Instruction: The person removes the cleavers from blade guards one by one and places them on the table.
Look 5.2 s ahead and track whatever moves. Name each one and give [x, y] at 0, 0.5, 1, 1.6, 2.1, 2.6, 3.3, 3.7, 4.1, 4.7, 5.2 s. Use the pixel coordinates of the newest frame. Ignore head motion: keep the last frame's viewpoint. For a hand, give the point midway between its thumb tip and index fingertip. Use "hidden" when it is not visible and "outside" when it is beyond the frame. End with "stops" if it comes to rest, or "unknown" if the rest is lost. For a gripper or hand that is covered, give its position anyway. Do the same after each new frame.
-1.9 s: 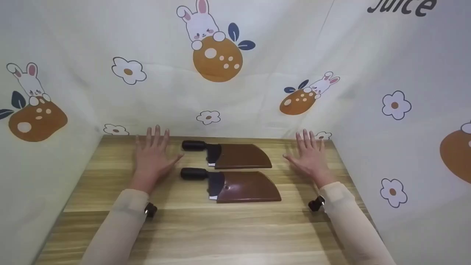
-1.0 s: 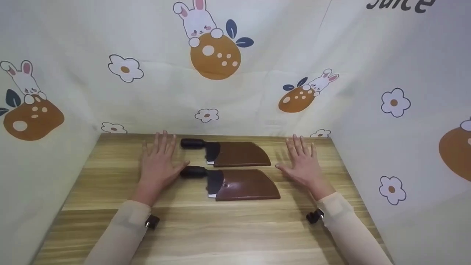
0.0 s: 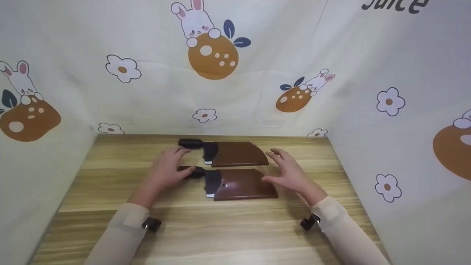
brown leather blade guard: [244, 184] [244, 184] [244, 184] [244, 184] [245, 185] [249, 182] [252, 181] [254, 180] [255, 179] stops
left hand: [190, 160] [198, 170] [202, 174] [204, 176] [204, 177] [206, 174] [206, 172] [207, 170] [205, 169] [204, 168] [201, 170]
right hand: [261, 167] [249, 178] [232, 186] [223, 189] [222, 188] [227, 186] [230, 185] [232, 184] [234, 183] stops

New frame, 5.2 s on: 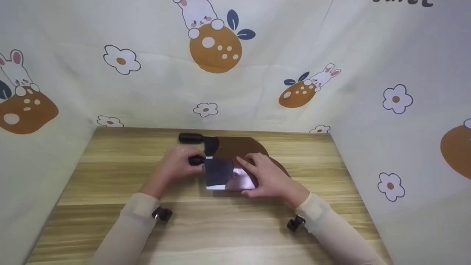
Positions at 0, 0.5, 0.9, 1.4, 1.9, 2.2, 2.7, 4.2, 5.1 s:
black-handled cleaver: [219, 172] [217, 172] [217, 173] [218, 173] [217, 173] [215, 173] [214, 173] [208, 173] [202, 174]
brown leather blade guard: [258, 174] [261, 176] [263, 175] [264, 176] [267, 175] [267, 175] [269, 176] [277, 175] [283, 175]
left hand: [202, 165] [200, 165] [199, 166] [200, 166] [199, 165] [197, 166] [194, 167] [188, 166] [182, 167]
right hand: [237, 178] [239, 178] [241, 180] [243, 179] [244, 179] [245, 179] [247, 179] [256, 178] [262, 179]

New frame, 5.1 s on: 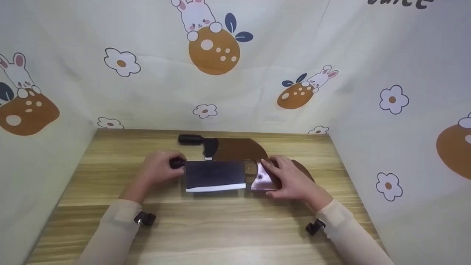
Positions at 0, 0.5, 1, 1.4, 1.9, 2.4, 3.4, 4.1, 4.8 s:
black-handled cleaver: [202, 174] [198, 175] [195, 179] [196, 182] stops
brown leather blade guard: [282, 175] [288, 177] [289, 180] [286, 183] [282, 185] stops
left hand: [181, 168] [177, 168] [176, 171] [177, 176] [178, 176] [178, 177] [188, 152] [198, 140] [200, 141]
right hand: [261, 180] [267, 180] [271, 182] [268, 186] [266, 187] [266, 188] [257, 168] [243, 155] [230, 153]

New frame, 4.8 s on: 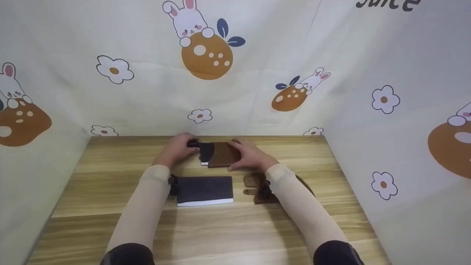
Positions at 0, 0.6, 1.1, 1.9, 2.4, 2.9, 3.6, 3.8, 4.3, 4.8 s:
brown leather blade guard: [235, 155] [235, 155] [235, 155] [239, 156] [241, 156] [245, 154] [248, 156] [248, 158] [252, 160] [254, 156]
right hand: [226, 157] [224, 157] [224, 157] [228, 158] [229, 159] [234, 159] [236, 159] [236, 161] [240, 163] [241, 160]

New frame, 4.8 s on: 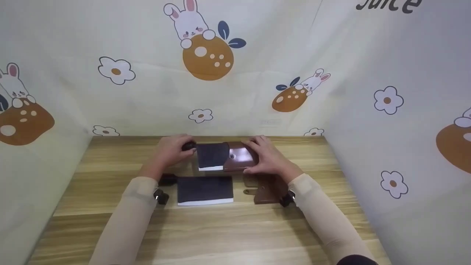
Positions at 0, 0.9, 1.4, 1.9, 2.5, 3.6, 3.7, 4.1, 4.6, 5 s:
black-handled cleaver: [211, 155] [209, 154] [208, 154] [208, 155] [206, 154] [204, 154] [203, 154] [202, 154] stops
brown leather blade guard: [252, 155] [255, 155] [256, 155] [256, 155] [257, 155] [261, 154] stops
left hand: [192, 149] [190, 149] [188, 148] [189, 148] [188, 147] [183, 148] [183, 148] [181, 148] stops
right hand: [240, 159] [242, 159] [244, 159] [244, 159] [245, 158] [250, 158] stops

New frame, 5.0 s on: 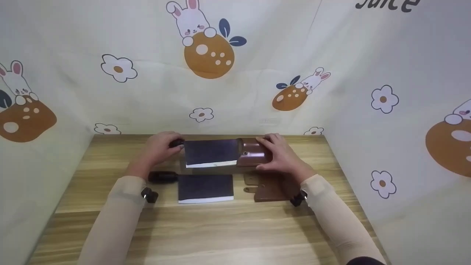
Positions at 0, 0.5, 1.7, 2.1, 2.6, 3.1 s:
right hand: [253, 156] [256, 154] [265, 154] [266, 156] stops

